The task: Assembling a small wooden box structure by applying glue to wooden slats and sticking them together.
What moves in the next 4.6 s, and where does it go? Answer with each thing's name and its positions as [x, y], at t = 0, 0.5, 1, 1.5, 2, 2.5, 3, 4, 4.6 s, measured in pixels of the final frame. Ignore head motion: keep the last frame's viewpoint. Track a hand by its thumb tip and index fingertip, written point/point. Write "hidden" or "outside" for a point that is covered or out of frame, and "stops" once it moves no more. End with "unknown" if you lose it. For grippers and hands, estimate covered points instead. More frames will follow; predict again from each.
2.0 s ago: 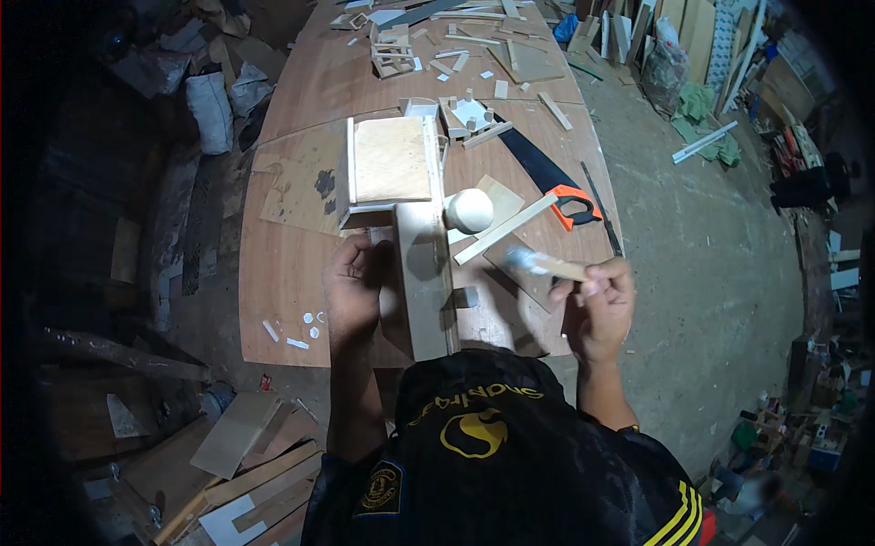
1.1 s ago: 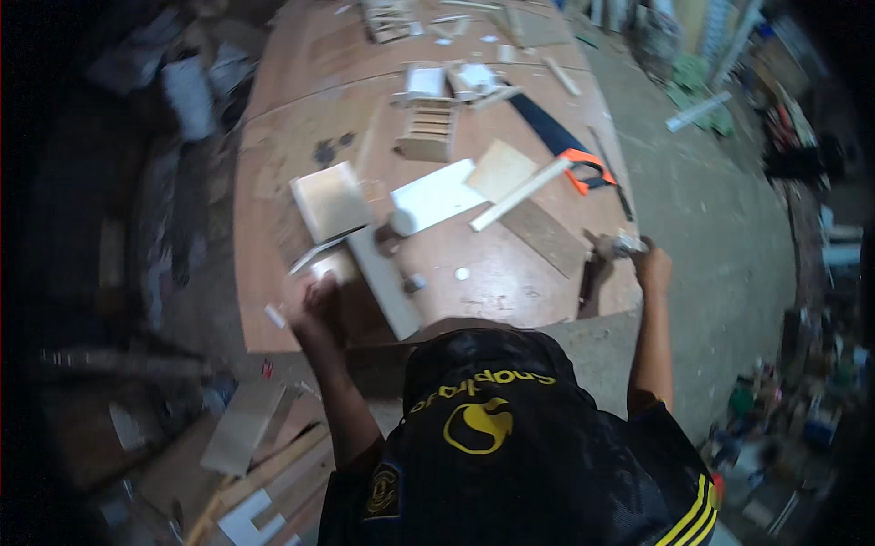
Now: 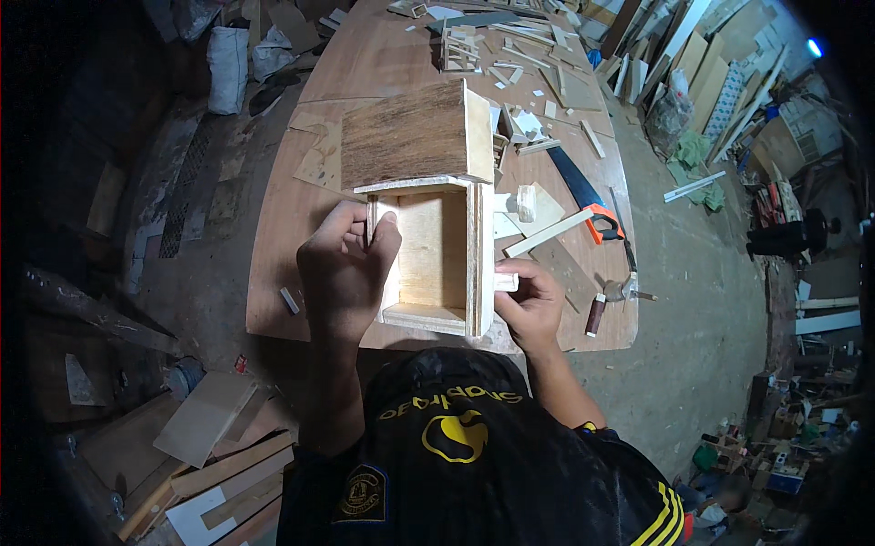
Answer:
wooden toy truck body: [421, 212] [423, 205] [414, 201] [285, 209] [249, 202] [229, 210] [276, 208] [354, 178] [370, 177]
round wooden wheel: [526, 203] [526, 200] [516, 192] [251, 161] [157, 211] [139, 208] [273, 169] [432, 157] [448, 161]
round wooden wheel: [496, 295] [496, 295] [496, 295] [496, 295] [496, 295] [493, 290] [493, 283] [457, 220] [459, 218]
wooden axle slat: [503, 203] [504, 200] [493, 193] [317, 190] [256, 213] [232, 222] [318, 194] [416, 161] [433, 162]
glue-smeared wooden axle slat: [505, 283] [504, 280] [496, 275] [302, 285] [253, 313] [227, 314] [310, 285] [425, 222] [437, 225]
left hand: [387, 221]/[378, 225] [385, 214]/[376, 218] [378, 209]/[370, 215] [281, 227]/[315, 226] [245, 236]/[267, 239] [254, 232]/[264, 250] [272, 224]/[285, 229] [327, 190]/[320, 200] [338, 190]/[327, 197]
right hand: [486, 297]/[492, 267] [484, 295]/[491, 264] [475, 290]/[485, 254] [486, 277]/[482, 260] [502, 312]/[513, 288] [491, 308]/[499, 287] [494, 292]/[497, 278] [468, 250]/[476, 215] [467, 246]/[474, 212]

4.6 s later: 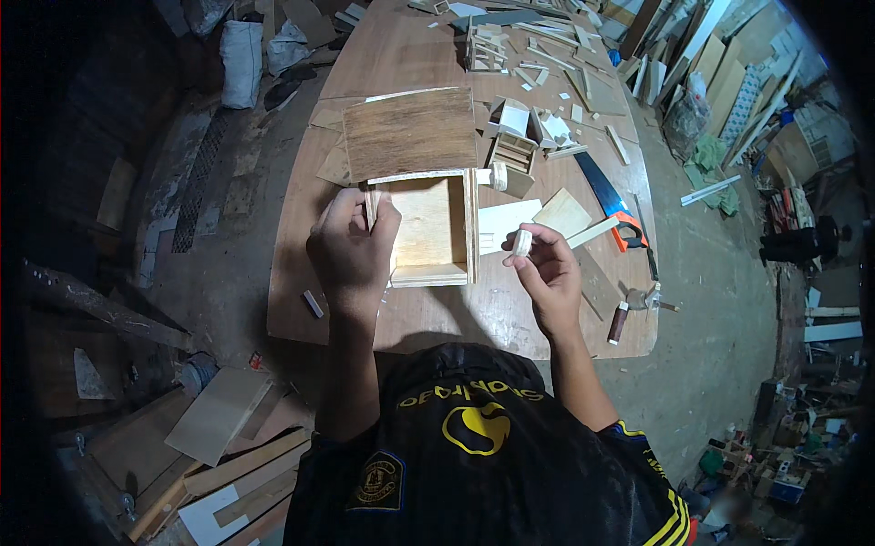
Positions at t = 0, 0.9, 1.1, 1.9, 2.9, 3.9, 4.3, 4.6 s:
wooden toy truck body: [417, 188] [390, 247] [388, 249] [376, 254] [377, 254] [377, 252] [382, 250] [385, 251]
round wooden wheel: [499, 176] hidden hidden [389, 212] stops
round wooden wheel: [522, 244] [541, 305] [542, 302] [538, 309] [512, 302] [482, 294] [462, 289] [464, 290]
left hand: [383, 202]/[371, 207] [368, 246]/[363, 253] [358, 249]/[354, 261] [357, 256]/[353, 267] [360, 262]/[355, 266] [363, 261]/[358, 261] [367, 266]/[362, 264] [368, 271]/[361, 270]
right hand: [513, 262]/[520, 227] [544, 313]/[545, 307] [547, 311]/[548, 304] [544, 319]/[545, 315] [517, 314]/[520, 305] [492, 308]/[493, 298] [472, 301]/[468, 290] [484, 286]/[479, 272]

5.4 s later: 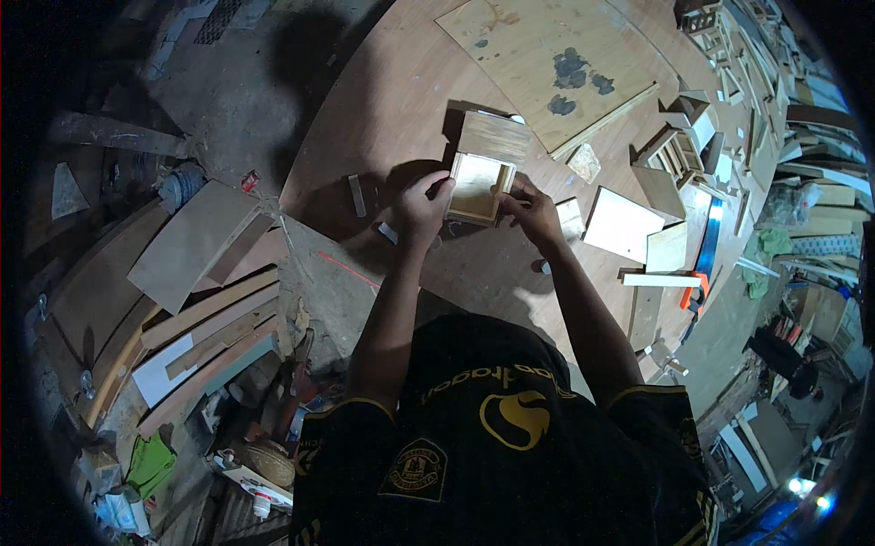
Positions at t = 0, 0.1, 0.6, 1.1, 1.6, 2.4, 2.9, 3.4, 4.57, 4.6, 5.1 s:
wooden toy truck body: [484, 167] [489, 166] [486, 167] [487, 165] [486, 166] [484, 164] [485, 164] [484, 163] [480, 164] [481, 162] [464, 168]
left hand: [453, 181]/[446, 175] [454, 181]/[447, 175] [456, 179]/[445, 169] [455, 176]/[444, 167] [439, 196]/[434, 187] [442, 203]/[439, 199] [444, 202]/[441, 200] [455, 166]/[443, 160] [440, 144]/[432, 155] [440, 141]/[432, 153] [445, 131]/[435, 159]
right hand: [501, 198]/[505, 194] [503, 197]/[506, 191] [500, 195]/[503, 190] [501, 196]/[502, 183] [500, 195]/[502, 184] [500, 193]/[500, 185] [501, 192]/[501, 183] [501, 192]/[505, 179] [505, 186]/[510, 175] [508, 182]/[513, 173] [492, 179]/[493, 173]

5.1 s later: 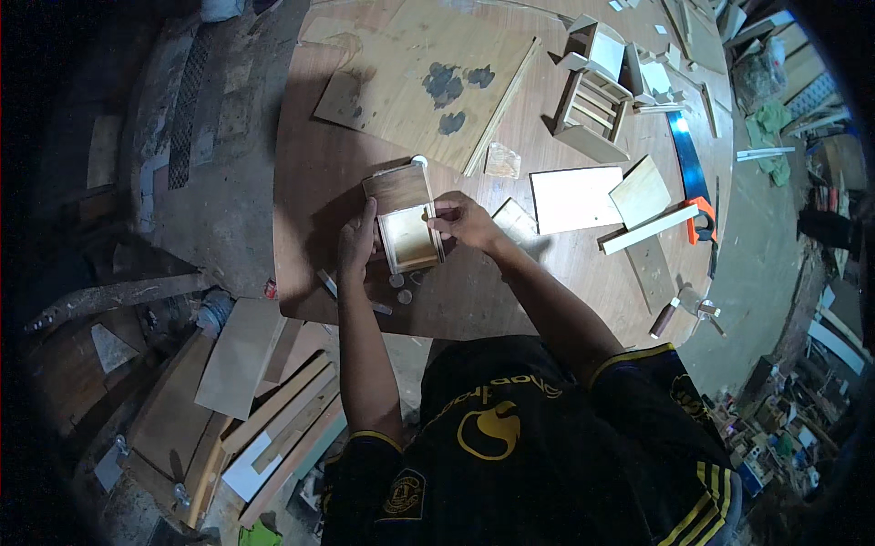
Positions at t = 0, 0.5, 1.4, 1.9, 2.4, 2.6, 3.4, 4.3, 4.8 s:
wooden toy truck body: [405, 221] [397, 215] [494, 267] [494, 324] [515, 339] [536, 287] [556, 265] [558, 308] [557, 308]
round wooden wheel: [418, 162] [416, 151] [491, 230] [544, 293] hidden hidden hidden [537, 352] [542, 359]
left hand: [373, 200]/[381, 225] [355, 201]/[371, 211] [425, 305]/[423, 284] [524, 342]/[439, 328] [491, 368]/[440, 353] [448, 368]/[420, 347] [484, 337]/[467, 318] [491, 314]/[496, 304] [489, 324]/[491, 311]
right hand: [431, 219]/[435, 212] [427, 231]/[425, 214] [520, 285]/[508, 266] [518, 333]/[512, 306] [537, 323]/[526, 318] [562, 290]/[554, 286] [574, 272]/[572, 258] [569, 317]/[570, 311] [572, 319]/[569, 315]

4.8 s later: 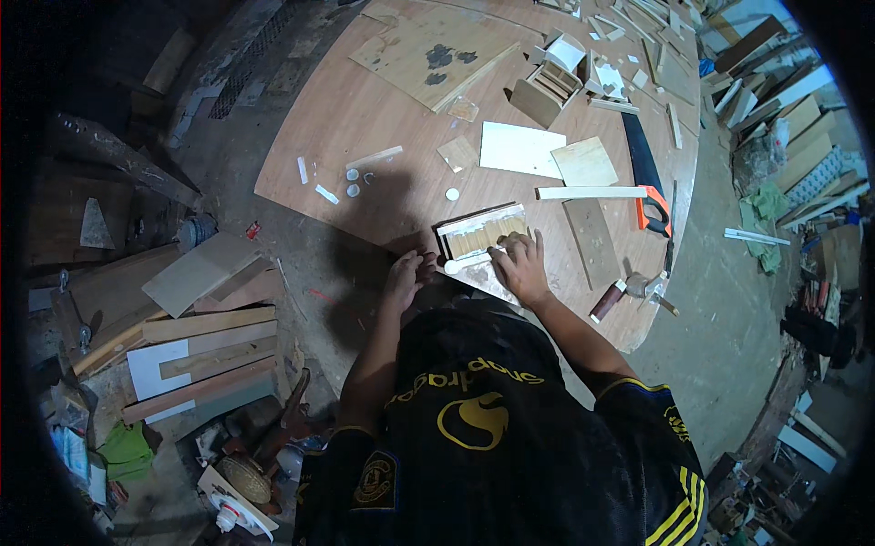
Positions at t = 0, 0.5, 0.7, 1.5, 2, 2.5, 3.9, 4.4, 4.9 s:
glue-smeared wooden axle slat: hidden hidden hidden [366, 217] [366, 217] [366, 217] [271, 257] [273, 272] [362, 250]
left hand: [419, 257]/[425, 251] [402, 268]/[406, 263] [390, 269]/[395, 265] [302, 324]/[312, 318] [321, 323]/[328, 319] [346, 310]/[352, 308] [324, 313]/[328, 305] [303, 293]/[309, 276] [365, 263]/[375, 255]
right hand: [500, 263]/[495, 251] [518, 273]/[527, 257] [519, 266]/[531, 250] [379, 317]/[376, 292] [380, 291]/[379, 277] [402, 236]/[404, 232] [326, 277]/[326, 271] [310, 302]/[311, 283] [389, 309]/[415, 275]

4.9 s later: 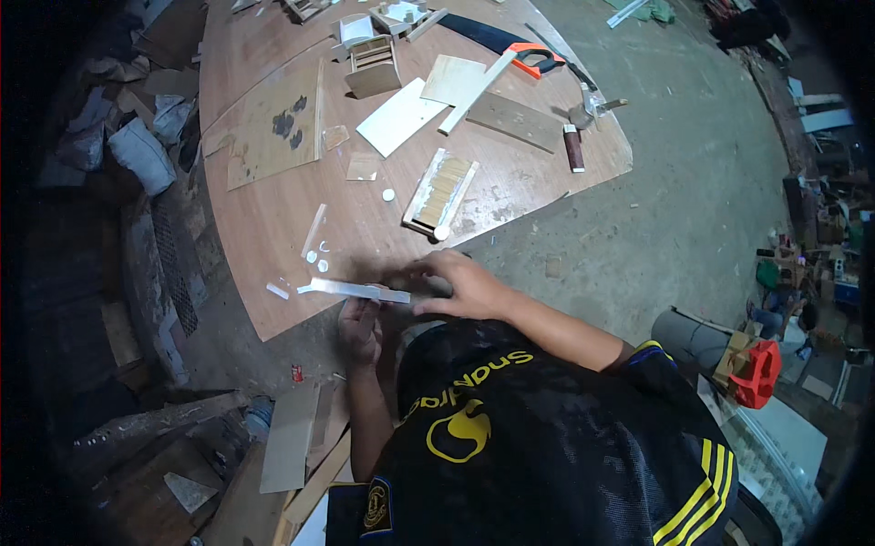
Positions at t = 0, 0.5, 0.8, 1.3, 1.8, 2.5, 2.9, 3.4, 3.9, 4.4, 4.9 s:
round wooden wheel: [442, 233] [444, 233] [445, 233] [446, 233] [447, 235] [381, 224] [350, 231] [314, 191] [315, 193] [342, 188] [371, 223]
glue-smeared wooden axle slat: [361, 291] [425, 254] [432, 210] [476, 155] [470, 161] [440, 185] [427, 177] [328, 169] [354, 129] [370, 108] [433, 102]
left hand: [374, 300]/[376, 287] [432, 278]/[439, 252] [443, 235]/[460, 217] [447, 252]/[445, 225] [449, 248]/[447, 228] [388, 230]/[382, 219] [343, 235]/[347, 225] [318, 209]/[308, 181] [303, 205]/[316, 179] [339, 203]/[336, 178] [369, 228]/[370, 220]
right hand: [419, 310]/[414, 270] [466, 257]/[442, 265] [467, 231]/[448, 232] [523, 196]/[509, 194] [510, 195]/[499, 193] [469, 212]/[468, 206] [459, 206]/[450, 203] [429, 188]/[417, 168] [446, 184]/[443, 164] [446, 147]/[423, 144] [472, 135]/[454, 139]

